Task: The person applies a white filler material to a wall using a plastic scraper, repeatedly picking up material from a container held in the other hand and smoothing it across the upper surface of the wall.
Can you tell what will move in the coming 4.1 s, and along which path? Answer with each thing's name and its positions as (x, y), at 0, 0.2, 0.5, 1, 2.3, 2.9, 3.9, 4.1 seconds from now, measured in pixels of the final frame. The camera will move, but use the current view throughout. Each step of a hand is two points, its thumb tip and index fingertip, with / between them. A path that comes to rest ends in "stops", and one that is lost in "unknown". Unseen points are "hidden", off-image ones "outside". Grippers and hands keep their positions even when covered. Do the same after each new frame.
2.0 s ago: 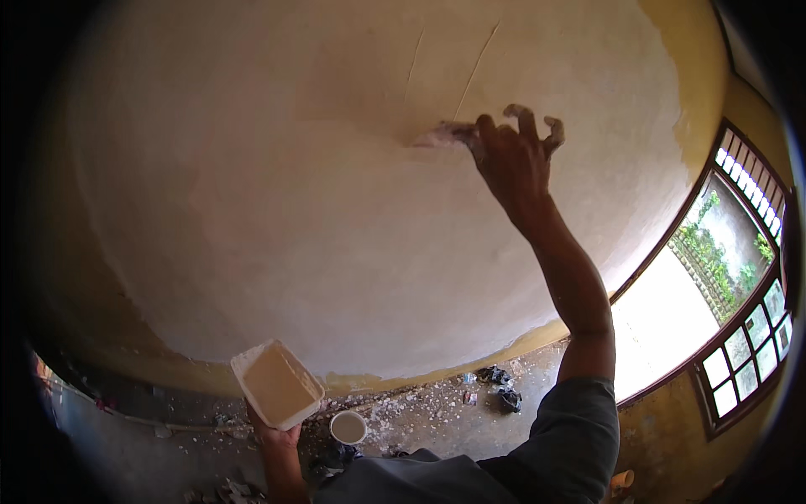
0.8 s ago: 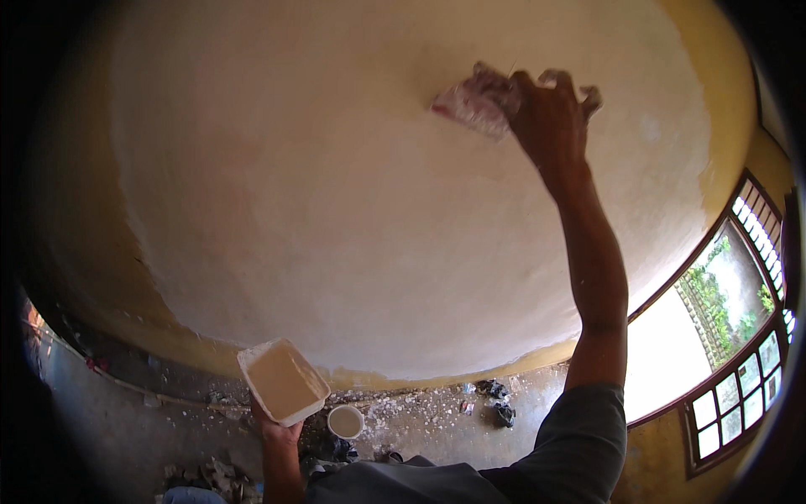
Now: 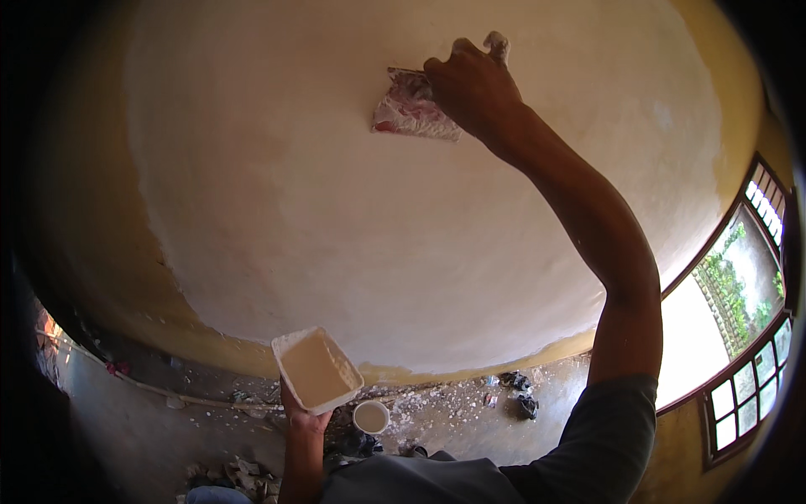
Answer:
red plastic scraper: (413, 107) (466, 36) (463, 69) (405, 148) (476, 23) (482, 26) (487, 113) (522, 80)
white rectangular filler container: (317, 370) (313, 368) (311, 369) stops
right hand: (442, 85)/(450, 77) (494, 7)/(507, 4) (509, 73)/(519, 60) (448, 154)/(440, 145) (496, 17)/(504, 5) (481, 23)/(480, 9) (510, 108)/(512, 100) (521, 96)/(507, 86)

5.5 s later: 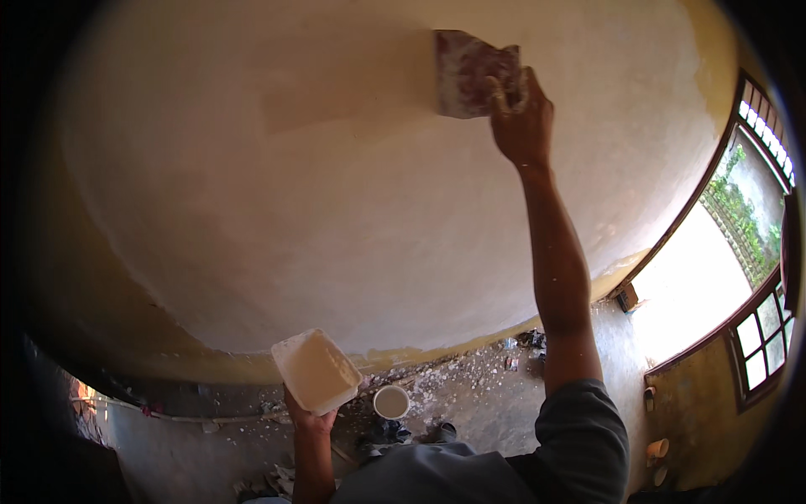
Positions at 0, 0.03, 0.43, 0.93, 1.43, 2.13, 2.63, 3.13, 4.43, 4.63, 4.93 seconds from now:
red plastic scraper: (472, 74) (525, 67) (367, 156) (536, 59) (407, 10) (491, 317) (470, 340) (475, 336) (562, 185) (530, 48) outside
white rectangular filler container: (316, 372) (320, 372) (359, 357) (382, 352) (371, 354) (442, 338) (459, 335) (460, 339) (401, 333) (382, 351) (341, 369)
left hand: (291, 370)/(306, 354) (294, 369)/(310, 354) (328, 357)/(346, 343) (351, 350)/(369, 335) (343, 351)/(362, 336) (409, 328)/(435, 314) (431, 319)/(465, 308) (430, 320)/(466, 309) (371, 330)/(390, 316) (348, 350)/(369, 335) (309, 371)/(325, 354)
right hand: (506, 75)/(523, 80) (543, 74)/(556, 82) (380, 168)/(390, 151) (534, 62)/(551, 59) outside (517, 319)/(513, 312) (498, 341)/(489, 336) (505, 338)/(498, 334) (585, 208)/(584, 198) (569, 65)/(572, 53) outside

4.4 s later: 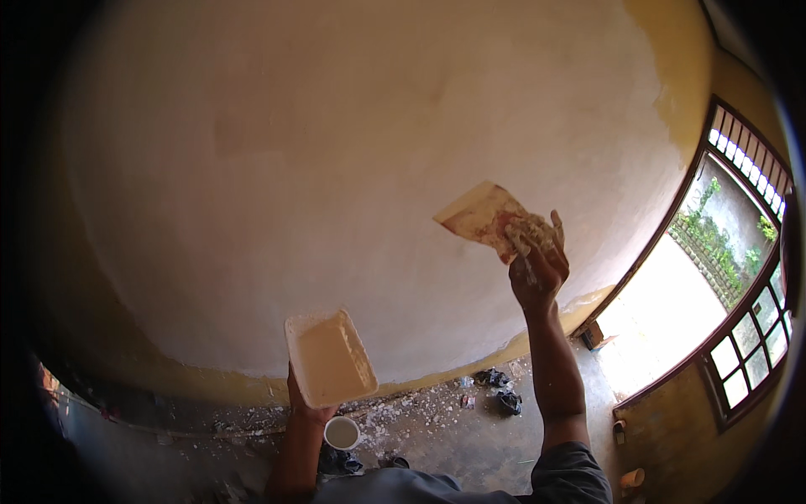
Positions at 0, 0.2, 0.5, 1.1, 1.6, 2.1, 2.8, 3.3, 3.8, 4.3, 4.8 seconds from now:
red plastic scraper: (485, 217) (441, 78) (283, 19) outside outside (269, 54) (367, 16) (361, 73) (298, 24) outside (255, 18)
white rectangular filler container: (330, 359) (313, 375) (273, 388) (227, 390) (230, 393) (229, 392) (254, 390) (255, 393) (251, 397) stops
left hand: (302, 353)/(320, 341) (280, 371)/(301, 358) (244, 386)/(259, 372) (204, 393)/(218, 379) (205, 398)/(218, 383) (204, 396)/(217, 380) (228, 393)/(243, 379) (226, 403)/(241, 385) stops
right hand: (511, 240)/(507, 229) (484, 92)/(482, 79) (320, 10)/outside outside outside (277, 40)/(295, 25) outside (379, 55)/(377, 39) outside outside (262, 10)/outside

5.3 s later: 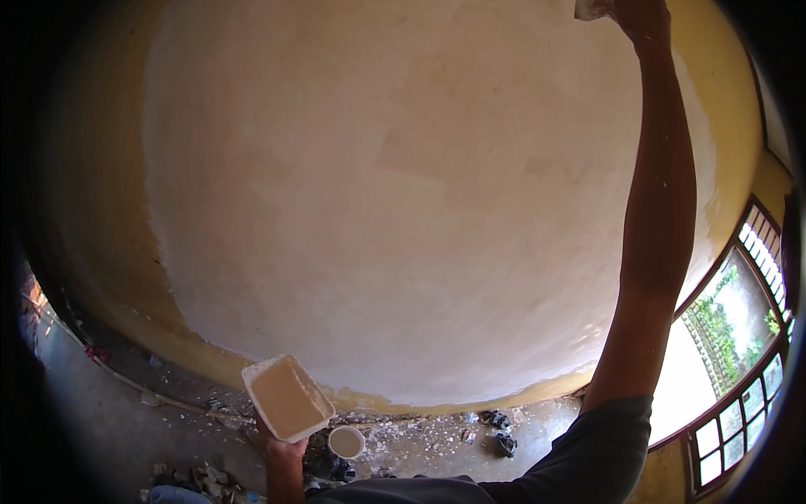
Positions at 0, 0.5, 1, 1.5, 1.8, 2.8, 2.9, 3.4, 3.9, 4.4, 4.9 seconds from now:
red plastic scraper: (593, 8) (599, 39) (502, 13) (607, 29) outside (604, 31) (526, 15) (622, 64) (554, 52) (423, 183) (539, 75)
white rectangular filler container: (286, 398) (286, 397) (287, 399) (281, 400) (269, 402) (287, 400) (278, 402) (300, 399) stops
right hand: outside (588, 38)/(588, 26) outside/(553, 9) (606, 18)/(617, 37) outside (616, 25)/(620, 38) outside/(607, 3) (628, 60)/(630, 62) (591, 30)/(600, 30) (448, 177)/(440, 159) (522, 84)/(529, 71)

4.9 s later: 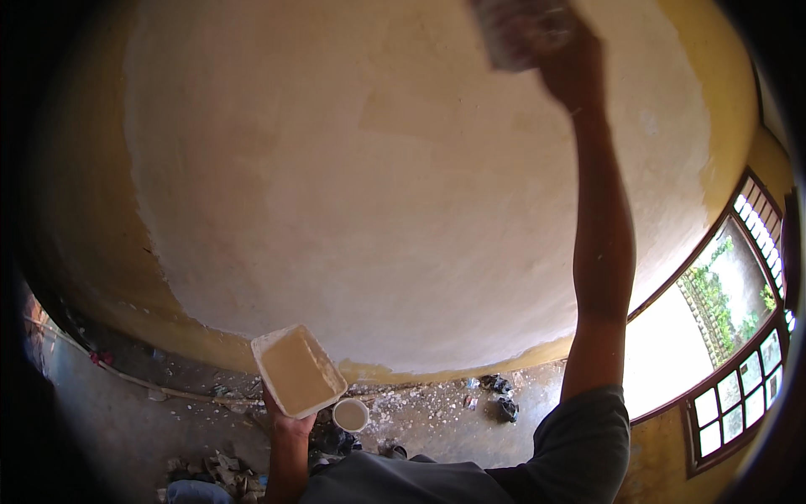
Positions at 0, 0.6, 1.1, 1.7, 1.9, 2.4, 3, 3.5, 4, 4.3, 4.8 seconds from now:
red plastic scraper: (518, 29) (495, 23) (492, 70) (522, 21) (628, 37) (627, 55) (640, 132) (427, 341) (421, 347) (415, 344) (433, 336)
white rectangular filler container: (298, 370) (299, 371) (308, 366) (318, 363) (324, 365) (334, 362) (345, 363) (396, 349) (414, 345) (415, 346) (412, 335)
left hand: (268, 372)/(285, 358) (267, 372)/(285, 357) (280, 362)/(299, 351) (287, 361)/(307, 348) (291, 361)/(312, 347) (304, 353)/(325, 343) (311, 355)/(333, 342) (371, 338)/(396, 326) (385, 322)/(427, 318) (390, 327)/(424, 321) (382, 318)/(410, 312)
right hand: (501, 39)/(507, 27) (490, 25)/(498, 15) (513, 65)/(518, 44) (572, 8)/(572, 9) (644, 30)/(635, 31) (630, 39)/(631, 40) (644, 139)/(643, 141) (454, 359)/(445, 351) (448, 363)/(437, 353) (436, 360)/(427, 354) (448, 358)/(447, 347)

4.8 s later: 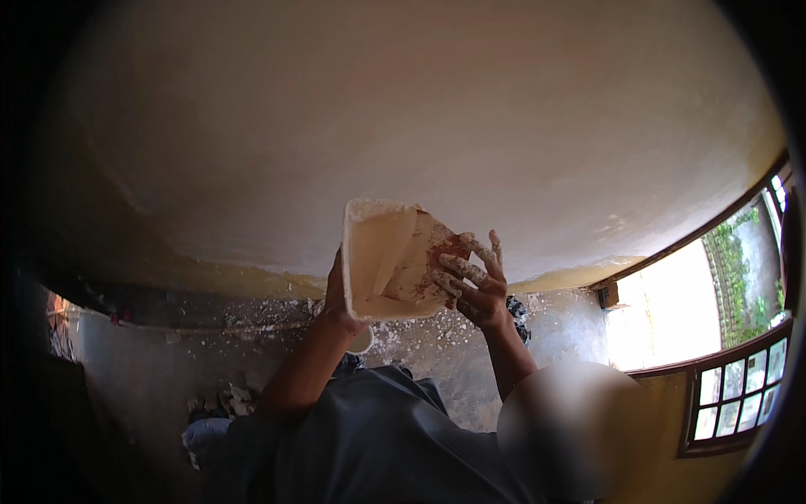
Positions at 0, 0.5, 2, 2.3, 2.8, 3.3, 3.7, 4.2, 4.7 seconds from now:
red plastic scraper: (419, 261) (559, 151) (671, 32) (606, 112) (696, 41) (621, 37) (578, 160) (682, 27) (693, 55)
white rectangular filler container: (392, 260) (354, 254) (317, 299) (312, 302) (328, 306) hidden hidden hidden (369, 313)
left hand: (353, 239)/(391, 230) (315, 250)/(342, 236) (279, 305)/(304, 286) (279, 311)/(301, 290) (297, 317)/(318, 298) unknown
right hand: (438, 291)/(436, 276) (571, 185)/(571, 172) unknown

